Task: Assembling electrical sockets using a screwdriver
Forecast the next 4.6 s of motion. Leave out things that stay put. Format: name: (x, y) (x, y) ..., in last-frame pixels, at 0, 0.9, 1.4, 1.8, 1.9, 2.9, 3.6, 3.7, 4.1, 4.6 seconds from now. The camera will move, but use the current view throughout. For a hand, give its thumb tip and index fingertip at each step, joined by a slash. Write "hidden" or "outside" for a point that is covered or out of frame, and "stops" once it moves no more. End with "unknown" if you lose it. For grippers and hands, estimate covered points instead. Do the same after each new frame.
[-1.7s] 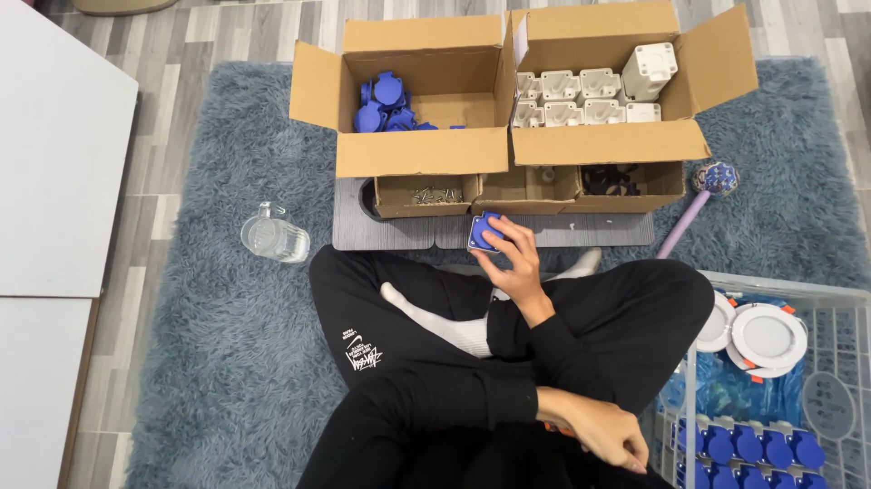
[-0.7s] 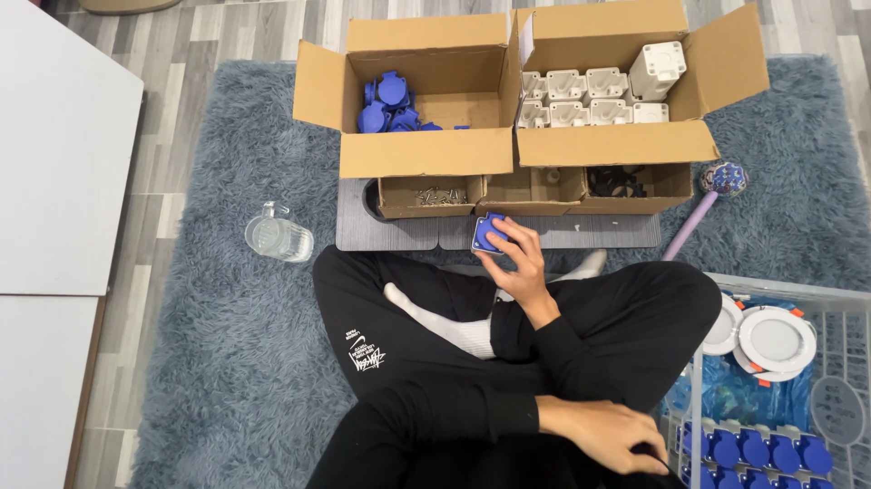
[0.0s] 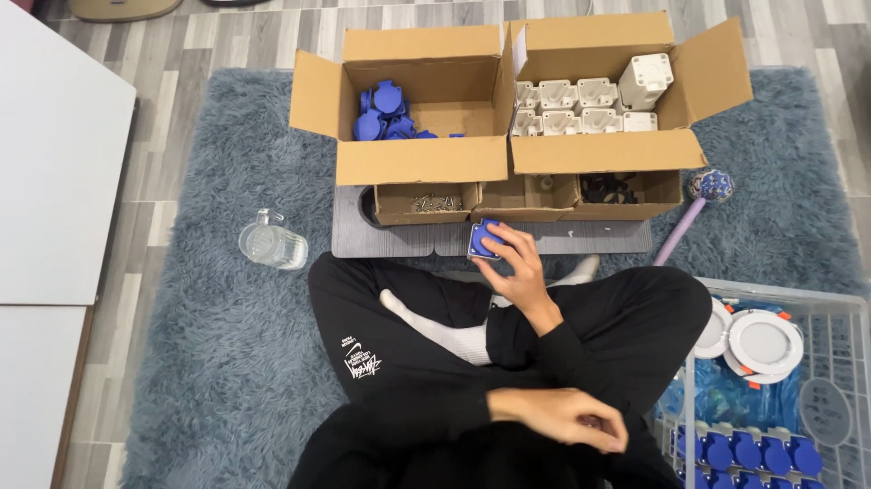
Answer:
assembled white socket with blue lid: (486, 240) (492, 247) (488, 278) (470, 317) (468, 320) (488, 312) (484, 314) (488, 317) stops
orange-handled screwdriver: hidden (510, 431) (495, 410) stops
left hand: (611, 447)/(615, 453) (517, 441)/(513, 421) (465, 331)/(477, 319) (434, 293)/(474, 299) (442, 296)/(475, 298) (486, 331)/(478, 288) (483, 335)/(480, 296) (489, 344)/(484, 301) (484, 333)/(478, 288) (485, 334)/(484, 293)
right hand: (476, 261)/(484, 241) (473, 256)/(504, 220) (484, 296)/(499, 251) (473, 336)/(478, 296) (473, 340)/(475, 300) (493, 333)/(498, 293) (501, 325)/(499, 289) (511, 313)/(500, 289) (492, 337)/(502, 292) (494, 341)/(502, 288)

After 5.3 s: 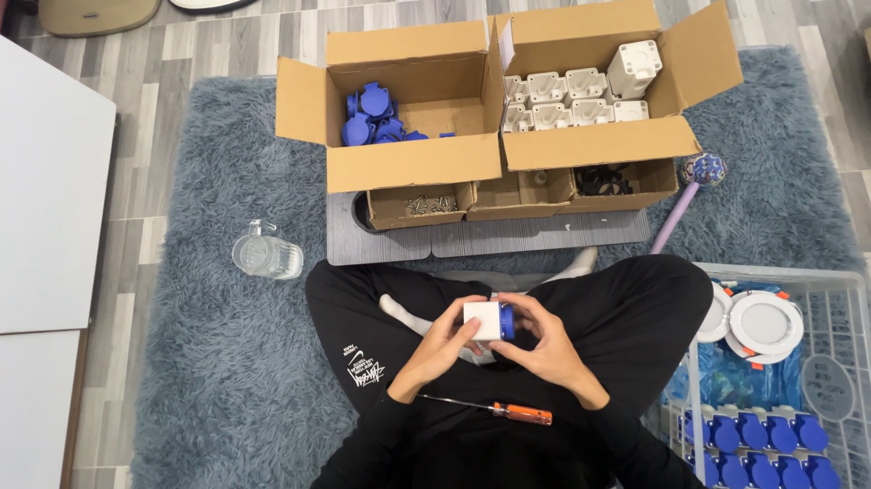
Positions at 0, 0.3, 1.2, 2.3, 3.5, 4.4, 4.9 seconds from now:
left hand: (478, 321)/(485, 300) (490, 339)/(485, 303) (470, 316)/(482, 296) (477, 322)/(483, 302) (469, 316)/(483, 303) (490, 350)/(480, 301) (482, 330)/(484, 307)

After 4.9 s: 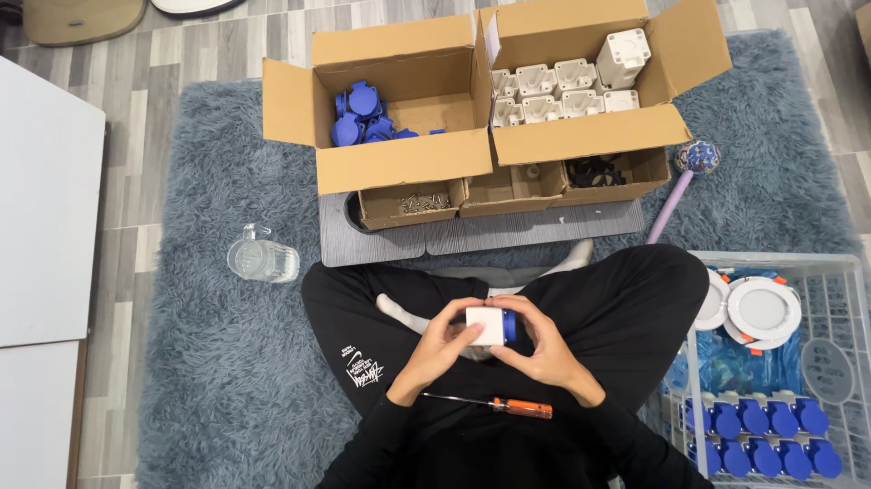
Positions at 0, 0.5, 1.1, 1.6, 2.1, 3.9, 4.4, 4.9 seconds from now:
assembled white socket with blue lid: (490, 326) (515, 322) (725, 357) (730, 370) (693, 384) hidden hidden hidden
left hand: (479, 326)/(481, 302) (516, 350)/(521, 321) (536, 351)/(547, 324) (519, 348)/(524, 327) (496, 357)/(500, 336) unknown
right hand: (490, 348)/(491, 303) (541, 320)/(520, 288) (708, 364)/(743, 338) (715, 371)/(735, 356) (681, 382)/(685, 360) unknown

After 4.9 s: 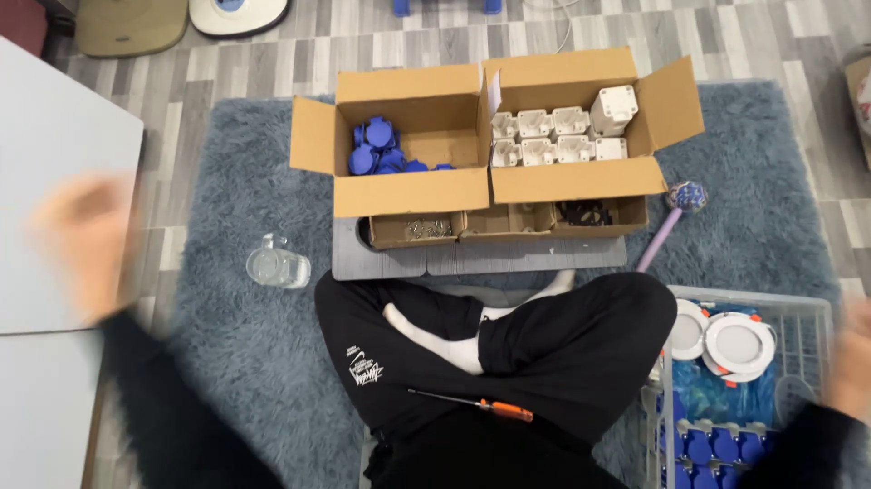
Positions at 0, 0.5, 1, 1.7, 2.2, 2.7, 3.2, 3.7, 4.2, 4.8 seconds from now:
blue socket cover with black insert: (380, 133) (385, 132) (391, 137) (402, 197) (424, 269) (447, 280) (462, 279) (469, 274) (471, 268) (468, 248)
black rubber gasket: hidden hidden hidden hidden hidden hidden hidden hidden (602, 222) (494, 278)
left hand: (124, 191)/(112, 194) (403, 163)/(392, 131) (401, 151)/(392, 132) (402, 217)/(392, 188) (425, 282)/(411, 270) (456, 304)/(445, 273) (477, 301)/(469, 265) (482, 294)/(472, 263) (483, 288)/(471, 256) (488, 289)/(489, 279)

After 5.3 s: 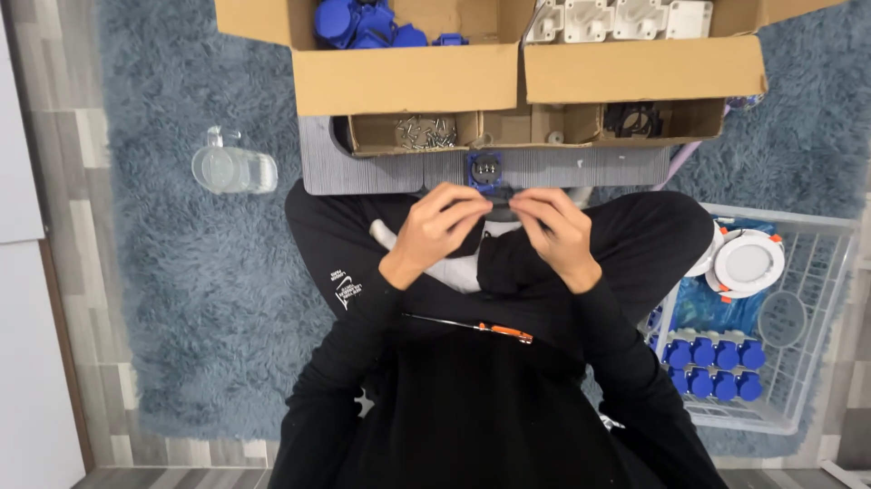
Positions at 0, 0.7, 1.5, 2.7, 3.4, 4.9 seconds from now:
blue socket cover with black insert: (485, 170) (485, 170) (485, 193) (485, 200) (474, 189) (441, 246)
black rubber gasket: (501, 202) (488, 186) (485, 190) (484, 199) (475, 191) (440, 242)
left hand: (483, 207)/(489, 208) (470, 194)/(476, 192) (471, 199)/(475, 197) (470, 210)/(472, 211) (487, 210)/(456, 176) (452, 271)/(431, 222)
right hand: (515, 204)/(512, 204) (504, 192)/(501, 188) (499, 193)/(496, 190) (504, 203)/(497, 204) (498, 197)/(489, 198) outside

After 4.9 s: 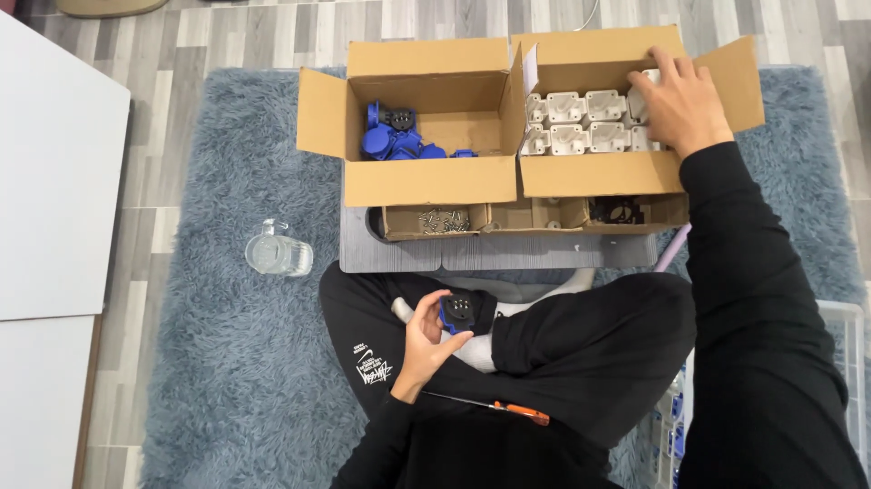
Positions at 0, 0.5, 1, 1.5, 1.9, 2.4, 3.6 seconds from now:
blue socket cover with black insert: (459, 311) (457, 309) (452, 305) (460, 303) (463, 304) (495, 324) (488, 318)
white socket housing: (646, 95) (646, 95) (650, 98) (705, 185) (576, 282) (508, 320) (488, 311)
left hand: (469, 339)/(450, 294) (466, 338)/(453, 285) (464, 327)/(452, 283) (470, 329)/(453, 288) (473, 324)/(455, 283) (504, 340)/(498, 306) (500, 331)/(489, 291)
right hand: (663, 112)/(637, 70) (664, 107)/(647, 91) (665, 99)/(652, 82) (721, 208)/(713, 164) (563, 317)/(575, 255) (490, 346)/(493, 298) (486, 334)/(487, 297)

